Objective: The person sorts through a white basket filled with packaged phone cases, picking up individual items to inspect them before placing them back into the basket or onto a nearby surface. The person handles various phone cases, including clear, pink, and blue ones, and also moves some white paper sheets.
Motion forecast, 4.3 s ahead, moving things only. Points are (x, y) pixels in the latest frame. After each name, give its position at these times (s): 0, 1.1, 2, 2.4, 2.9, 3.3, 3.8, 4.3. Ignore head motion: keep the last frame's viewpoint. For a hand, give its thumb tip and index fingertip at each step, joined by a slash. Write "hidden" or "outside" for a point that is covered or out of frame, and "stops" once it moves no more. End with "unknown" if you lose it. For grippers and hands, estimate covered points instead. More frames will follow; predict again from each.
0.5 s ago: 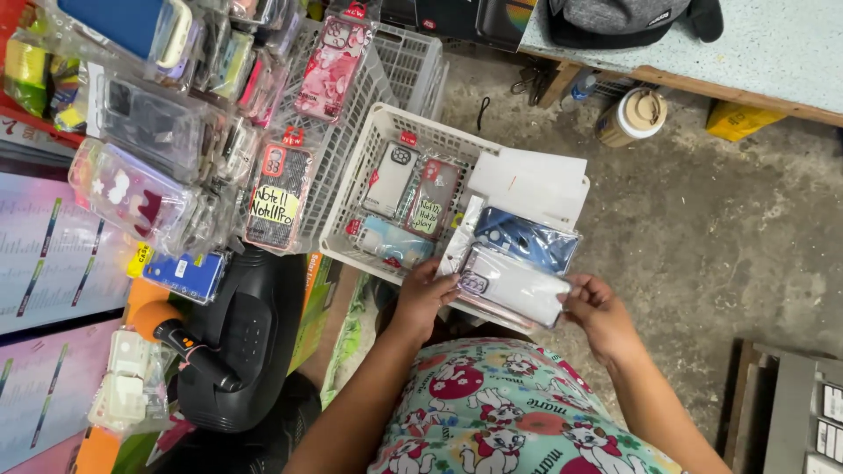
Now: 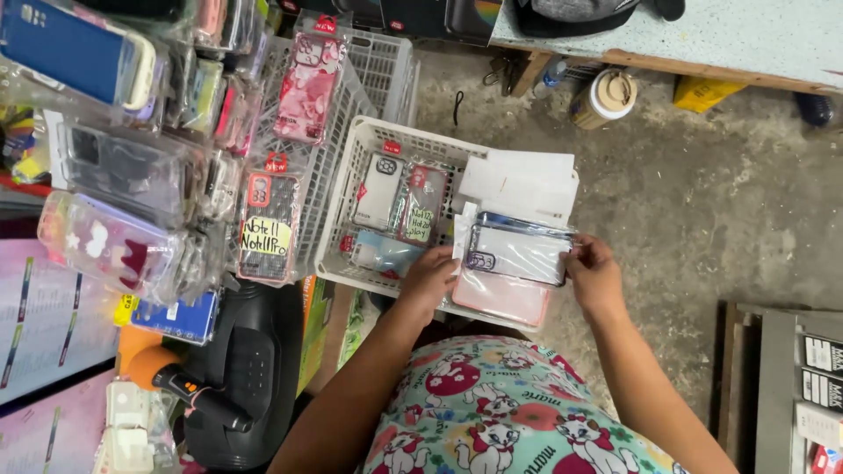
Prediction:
packaged clear phone case with purple trim: (518, 255) (489, 250) stops
white paper sheet with orange mark: (524, 182) (510, 189) (425, 160) (345, 158) (319, 153) (294, 143) (270, 204) (308, 223)
clear holographic phone case: (125, 171) (125, 171) (125, 171) (131, 177) (141, 214) (178, 217) (258, 220) (285, 231)
clear plastic packaging sleeve: (119, 169) (119, 169) (119, 169) (123, 174) (131, 209) (170, 209) (250, 214) (283, 232)
left hand: (457, 261)/(459, 251) (382, 256)/(387, 242) (142, 234)/(211, 204) (190, 211)/(208, 199) (215, 236)/(212, 233) (253, 251)/(249, 242) (317, 273)/(313, 240) (343, 290)/(342, 247)
right hand: (565, 253)/(569, 239) (512, 205)/(514, 173) (447, 170)/(451, 164) (372, 166)/(371, 158) (346, 161)/(344, 154) (323, 153)/(321, 147) (302, 201)/(298, 193) (337, 223)/(333, 220)

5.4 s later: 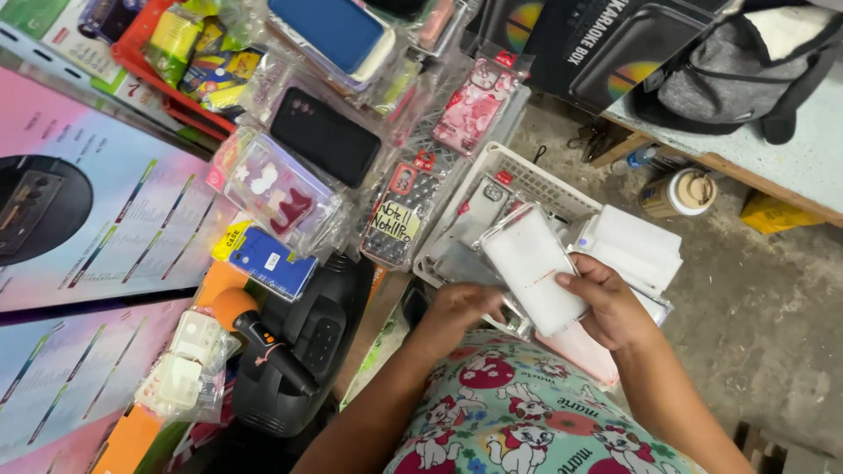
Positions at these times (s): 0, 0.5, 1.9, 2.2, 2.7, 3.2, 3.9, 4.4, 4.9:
white paper sheet with orange mark: (536, 273) (524, 293) (602, 295) (573, 297) (565, 289) (557, 294) (565, 285) (559, 290) hidden
clear holographic phone case: (531, 269) (524, 287) (603, 289) (577, 292) (568, 284) (562, 290) (569, 279) (562, 286) (587, 278)
clear plastic packaging sleeve: (498, 292) (480, 303) (492, 241) (515, 230) (530, 225) (525, 217) (564, 224) (545, 230) (543, 261)
left hand: (494, 299)/(500, 313) (464, 272)/(475, 283) (493, 243)/(481, 216) (514, 245)/(508, 221) (489, 215)/(524, 215) (527, 235)/(529, 205) (566, 308)/(570, 274) (499, 220)/(517, 218) (484, 216)/(559, 216)
right hand: (563, 279)/(555, 267) (540, 304)/(530, 290) (628, 314)/(618, 292) (599, 312)/(591, 290) (589, 301)/(580, 283) (576, 309)/(569, 288) (590, 301)/(595, 278) (586, 324)/(588, 292) (600, 321)/(589, 293)

